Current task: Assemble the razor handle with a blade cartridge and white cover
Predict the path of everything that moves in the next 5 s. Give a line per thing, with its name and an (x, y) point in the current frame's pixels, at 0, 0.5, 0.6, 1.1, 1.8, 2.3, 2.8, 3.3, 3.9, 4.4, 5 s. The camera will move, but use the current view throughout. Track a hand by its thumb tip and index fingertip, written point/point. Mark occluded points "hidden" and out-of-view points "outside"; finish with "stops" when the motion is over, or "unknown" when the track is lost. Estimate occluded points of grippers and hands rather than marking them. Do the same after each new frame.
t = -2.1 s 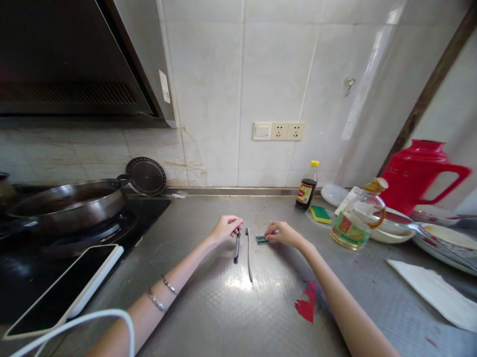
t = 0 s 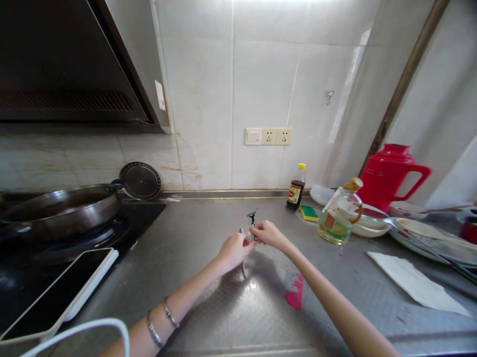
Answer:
black and silver razor handle: (253, 228) (294, 242) stops
white toothbrush: (243, 253) (243, 252) (244, 252) (243, 246) (268, 241) (313, 243) (310, 248) (308, 253) stops
clear case with green blade cartridges: (255, 237) (255, 237) (255, 237) (255, 237) (255, 237) (255, 237) (254, 237) (258, 235) (281, 243) (313, 239) (312, 241)
left hand: (254, 242)/(249, 250) (246, 255)/(240, 259) (245, 255)/(241, 258) (241, 249)/(238, 253) (265, 247)/(262, 247) (257, 245)/(251, 234) (253, 243)/(248, 235) (259, 243)/(253, 231) (279, 256)/(275, 235) (258, 243)/(254, 231) (247, 240)/(244, 233)
right hand: (252, 228)/(258, 241) (292, 239)/(299, 249) (292, 239)/(299, 249) (291, 237)/(299, 245) (265, 236)/(269, 246) (305, 235)/(314, 244) (301, 241)/(311, 249) (297, 235)/(300, 236) (286, 255)/(275, 236) (318, 248)/(308, 235) (316, 249)/(306, 237)

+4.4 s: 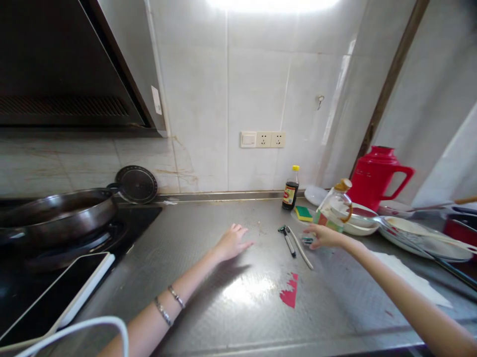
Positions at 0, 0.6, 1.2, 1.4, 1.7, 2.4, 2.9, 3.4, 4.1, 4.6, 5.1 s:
black and silver razor handle: (288, 241) (288, 241) (288, 241) (288, 241) (288, 241) (288, 241) (285, 243) (273, 231) (236, 237) (217, 244) (218, 245)
left hand: (254, 243)/(250, 233) (243, 242)/(241, 235) (225, 241)/(222, 234) (224, 240)/(221, 232) (219, 239)/(219, 232) (219, 240)/(218, 232) (219, 240)/(218, 232) (220, 234)/(222, 232) (243, 231)/(240, 243) (221, 240)/(219, 246) (225, 238)/(219, 247)
right hand: (312, 248)/(303, 235) (311, 248)/(301, 237) (273, 232)/(267, 219) (253, 237)/(249, 227) (249, 242)/(245, 235) (280, 226)/(281, 226) (290, 244)/(292, 245) (278, 235)/(282, 241) (244, 243)/(249, 246) (283, 238)/(288, 248) (303, 248)/(310, 259)

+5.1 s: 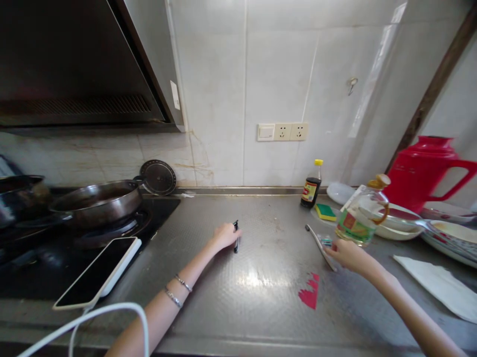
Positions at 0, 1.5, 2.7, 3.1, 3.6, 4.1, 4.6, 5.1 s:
white toothbrush: (322, 248) (253, 244) (249, 242) stops
clear case with green blade cartridges: (327, 241) (327, 241) (329, 242) (286, 232) (262, 235) stops
left hand: (240, 231)/(234, 239) (253, 236)/(253, 236) (235, 221)/(232, 230) (225, 225)/(224, 232) (224, 226)/(224, 233) (216, 219)/(215, 227) (214, 220)/(214, 221) (219, 225)/(215, 218)
right hand: (325, 247)/(333, 259) (276, 248)/(282, 256) (336, 248)/(321, 233) (292, 239)/(280, 220) (267, 242)/(255, 224) (271, 241)/(259, 223) (272, 233)/(265, 220) (291, 228)/(286, 224)

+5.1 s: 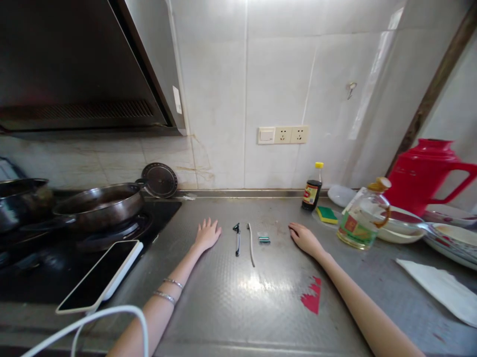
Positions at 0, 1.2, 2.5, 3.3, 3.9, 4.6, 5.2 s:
black and silver razor handle: (238, 240) (238, 232) (258, 237) (261, 234) (262, 222) (245, 211) (245, 212)
white toothbrush: (251, 245) (251, 245) (251, 245) (251, 245) (251, 245) (253, 244) (260, 228)
left hand: (220, 228)/(217, 221) (238, 239)/(235, 244) (242, 213)/(258, 218) (238, 212)/(248, 220) (257, 233)/(260, 223) (250, 217)/(249, 215) (251, 220)/(249, 220)
right hand: (292, 231)/(287, 227) (291, 229)/(286, 222) (252, 227)/(250, 239) (259, 223)/(255, 233) (263, 220)/(263, 216) (256, 236)/(255, 227) (262, 233)/(259, 223)

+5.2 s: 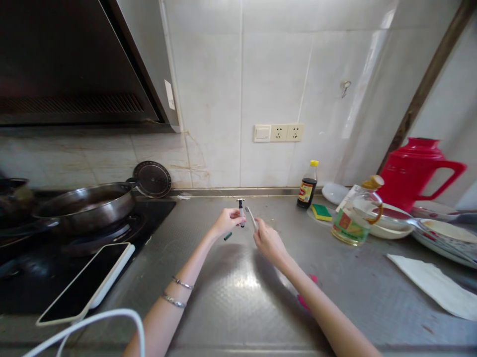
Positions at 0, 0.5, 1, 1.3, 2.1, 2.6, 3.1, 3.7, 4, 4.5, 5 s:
white toothbrush: (256, 227) (275, 210) (278, 215) (268, 214) (269, 212) (274, 211) (266, 215) (272, 214) (270, 211) (267, 212) (271, 205)
right hand: (258, 232)/(255, 222) (289, 222)/(274, 210) (299, 225)/(275, 214) (290, 224)/(268, 212) (290, 223)/(268, 212) (291, 224)/(271, 211) (288, 224)/(267, 213) (289, 224)/(270, 213) (287, 222)/(268, 211) (285, 221)/(267, 211) (279, 213)/(270, 203)

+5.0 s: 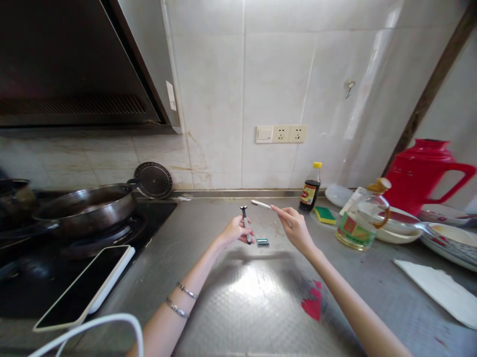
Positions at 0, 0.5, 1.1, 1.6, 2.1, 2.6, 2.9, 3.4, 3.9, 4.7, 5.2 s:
black and silver razor handle: (246, 224) (248, 226) (249, 228) (247, 224) (246, 224) (247, 225) (244, 223) (243, 222) (242, 220) (240, 217) (239, 215)
white toothbrush: (274, 208) (266, 222) (265, 221) (257, 227) (260, 224) (263, 221) (261, 225) (265, 221) (259, 229) (261, 226) (257, 219)
left hand: (255, 230)/(250, 223) (258, 234)/(252, 227) (255, 222)/(254, 229) (252, 219)/(251, 226) (254, 220)/(251, 229) (255, 222)/(251, 227) (254, 219)/(250, 222) (251, 221)/(247, 222) (249, 220)/(246, 223) (248, 216)/(245, 220) (246, 213)/(244, 218)
right hand: (282, 217)/(273, 206) (266, 230)/(264, 220) (270, 235)/(263, 219) (265, 239)/(259, 224) (265, 236)/(259, 220) (265, 235)/(261, 218) (264, 239)/(259, 222) (268, 236)/(264, 219) (264, 243)/(260, 225) (264, 244)/(261, 225) (258, 227)/(252, 226)

